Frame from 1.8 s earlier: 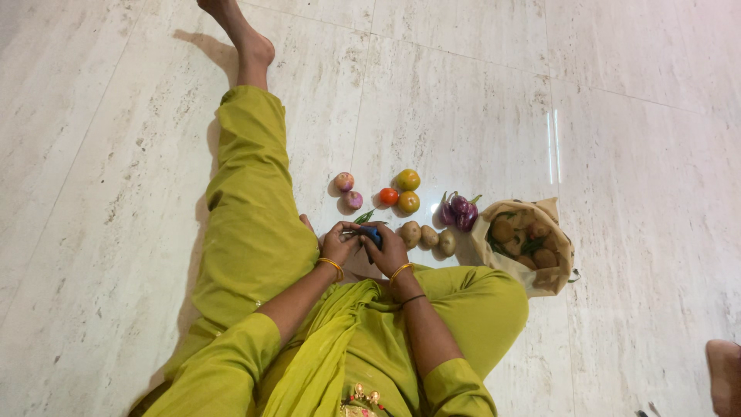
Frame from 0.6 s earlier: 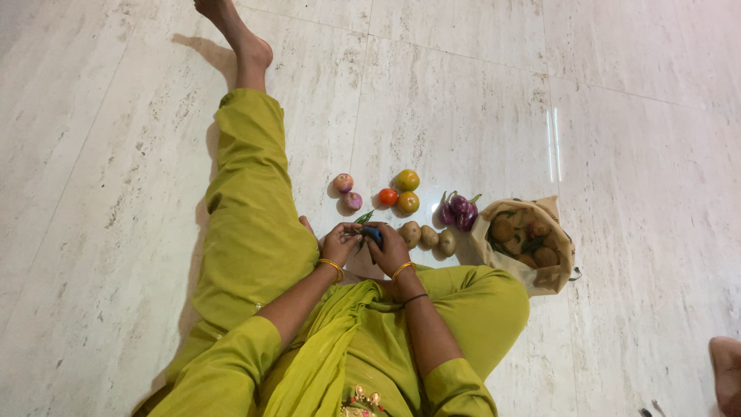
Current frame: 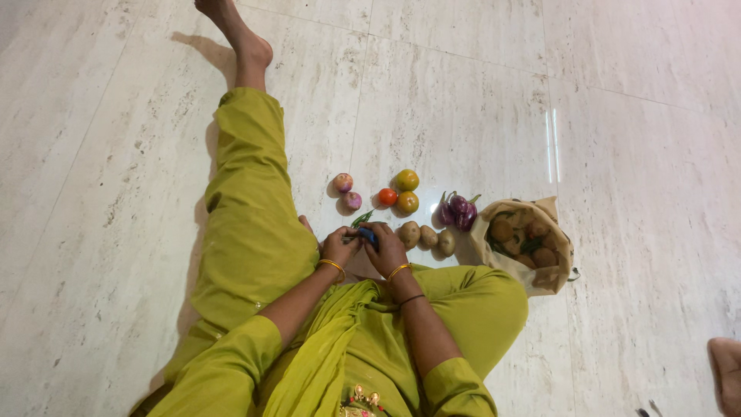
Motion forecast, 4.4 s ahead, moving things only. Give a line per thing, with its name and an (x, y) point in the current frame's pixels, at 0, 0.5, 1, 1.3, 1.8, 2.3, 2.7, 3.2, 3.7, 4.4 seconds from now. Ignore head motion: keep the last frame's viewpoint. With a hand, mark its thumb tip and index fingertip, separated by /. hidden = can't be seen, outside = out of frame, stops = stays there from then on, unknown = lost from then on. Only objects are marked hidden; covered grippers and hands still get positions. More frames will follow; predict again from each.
right hand: (365, 242)/(362, 223) (375, 235)/(372, 218) (373, 236)/(370, 219) (372, 235)/(374, 209) (373, 230)/(369, 215) (377, 228)/(375, 213) (365, 237)/(363, 221) stops

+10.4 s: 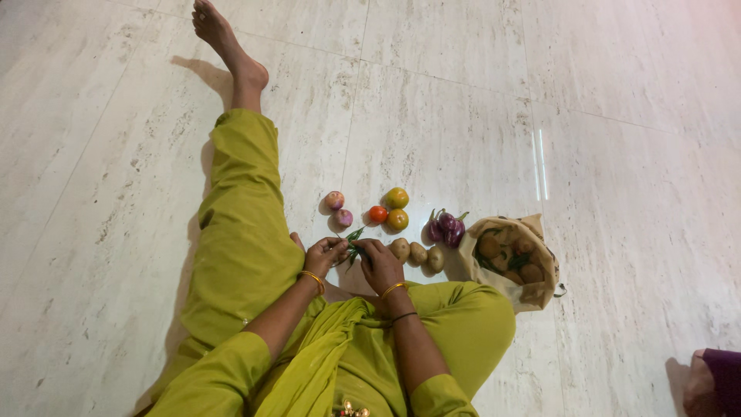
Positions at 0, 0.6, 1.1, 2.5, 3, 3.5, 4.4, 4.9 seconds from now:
small blue-handled cutter: (360, 251) (366, 249) (367, 250) hidden hidden (508, 243) (354, 239) (352, 245)
brown potato: hidden hidden hidden hidden hidden (498, 236) (338, 239) (345, 249)
right hand: (363, 258)/(355, 243) (363, 253)/(360, 239) (365, 254)/(361, 241) (514, 250)/(522, 247) (480, 247)/(516, 228) (487, 231)/(507, 234) (357, 246)/(350, 219) (352, 251)/(351, 231)

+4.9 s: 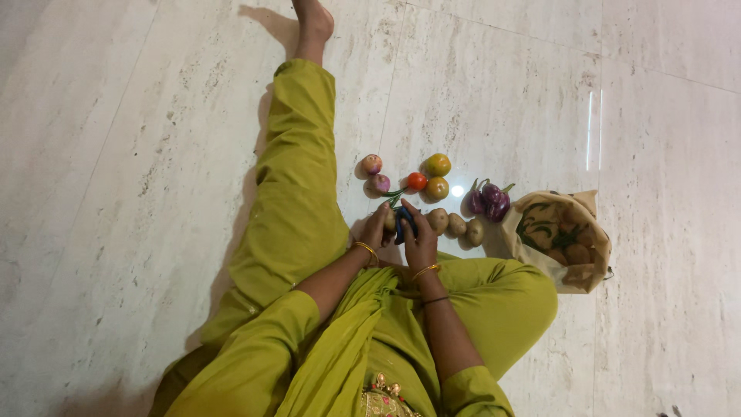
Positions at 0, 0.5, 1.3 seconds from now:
small blue-handled cutter: (404, 218) (409, 223) (420, 222)
brown potato: (390, 220) (396, 225) (403, 228)
left hand: (384, 203)/(394, 220) (392, 215)/(398, 213) (411, 234)/(409, 217)
right hand: (404, 223)/(404, 203) (409, 230)/(405, 209) (421, 227)/(418, 207)

